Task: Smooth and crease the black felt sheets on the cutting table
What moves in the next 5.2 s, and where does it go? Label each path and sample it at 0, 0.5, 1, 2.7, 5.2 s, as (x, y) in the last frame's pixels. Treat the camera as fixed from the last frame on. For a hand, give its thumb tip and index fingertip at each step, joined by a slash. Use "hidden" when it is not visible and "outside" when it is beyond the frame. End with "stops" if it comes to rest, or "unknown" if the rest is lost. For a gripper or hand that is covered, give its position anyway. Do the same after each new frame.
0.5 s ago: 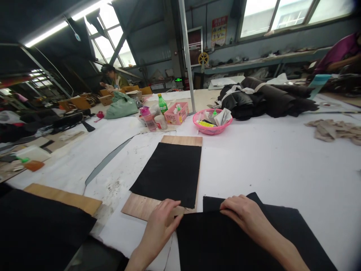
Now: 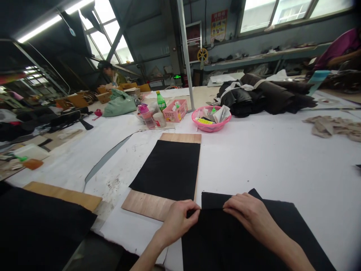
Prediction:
black felt sheet: (228, 242) (230, 244) (236, 243) (185, 163) (170, 172)
left hand: (198, 212)/(202, 217) (176, 210)/(179, 214) (237, 226)/(236, 225) (169, 137)/(171, 135) (145, 167)/(143, 163)
right hand: (227, 208)/(227, 212) (234, 212)/(234, 216) (240, 217)/(244, 221) unknown

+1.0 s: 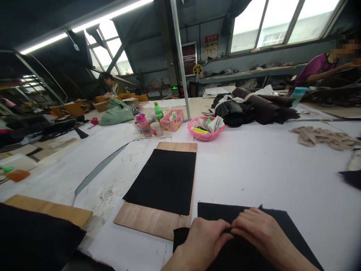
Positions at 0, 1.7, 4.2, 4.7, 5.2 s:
black felt sheet: (231, 254) (181, 172) (166, 182) stops
left hand: (232, 236)/(231, 235) (165, 146)/(168, 145) (140, 177)/(139, 172) (138, 180)/(137, 174) (149, 192)/(152, 186)

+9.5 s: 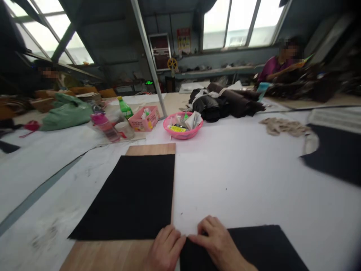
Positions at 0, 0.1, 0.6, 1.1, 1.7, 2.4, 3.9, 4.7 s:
left hand: (177, 247)/(184, 242) (179, 244)/(183, 242) (180, 244)/(184, 240) (180, 245)/(183, 241) (179, 247)/(182, 240) (175, 250)/(180, 243) (189, 251)/(194, 238) (190, 249)/(199, 236)
right hand: (195, 239)/(189, 239) (196, 239)/(186, 237) (196, 239)/(184, 234) (195, 240)/(186, 236) (196, 239)/(188, 237) (196, 240)/(186, 238) (207, 237)/(199, 235) (217, 232)/(208, 234)

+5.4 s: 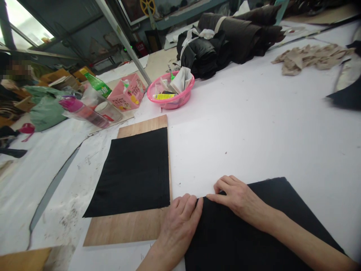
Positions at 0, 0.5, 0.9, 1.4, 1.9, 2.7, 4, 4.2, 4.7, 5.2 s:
left hand: (196, 210)/(203, 199) (199, 210)/(208, 198) (200, 209)/(210, 197) (208, 206)/(215, 196) (206, 207)/(219, 195) (214, 205)/(224, 195) (228, 201)/(232, 194) (225, 201)/(234, 193) (231, 200)/(237, 193) (236, 198)/(239, 195)
right hand: (217, 197)/(207, 197) (222, 195)/(215, 198) (225, 195)/(215, 196) (230, 192)/(221, 195) (233, 194)/(222, 194) (240, 193)/(230, 193) (249, 192)/(240, 192) (249, 192)/(240, 192) (255, 190)/(245, 191) (256, 191)/(246, 192)

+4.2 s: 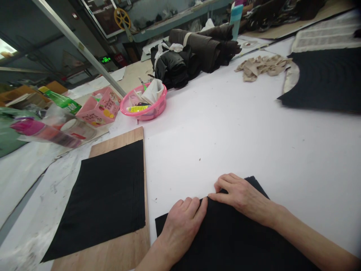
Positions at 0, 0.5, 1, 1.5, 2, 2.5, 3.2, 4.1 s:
left hand: (197, 210)/(206, 199) (202, 209)/(209, 199) (208, 205)/(212, 201) (207, 203)/(215, 196) (213, 203)/(218, 197) (214, 203)/(219, 195) (215, 200)/(222, 193) (223, 200)/(228, 195)
right hand: (218, 197)/(210, 198) (223, 194)/(215, 196) (224, 195)/(216, 197) (228, 191)/(221, 195) (228, 194)/(223, 196) (232, 189)/(226, 193) (237, 190)/(230, 192) (238, 192)/(229, 190)

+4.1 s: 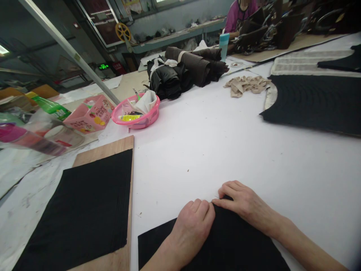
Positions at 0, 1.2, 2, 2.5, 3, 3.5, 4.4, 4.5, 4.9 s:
left hand: (207, 213)/(212, 208) (212, 212)/(218, 205) (216, 211)/(220, 203) (215, 212)/(223, 201) (220, 208)/(224, 203) (221, 206)/(227, 199) (219, 209)/(230, 197) stops
right hand: (221, 204)/(213, 203) (227, 202)/(221, 201) (232, 201)/(223, 199) (236, 198)/(228, 197) (237, 197)/(228, 197) (239, 195)/(233, 197) (244, 195)/(236, 196) stops

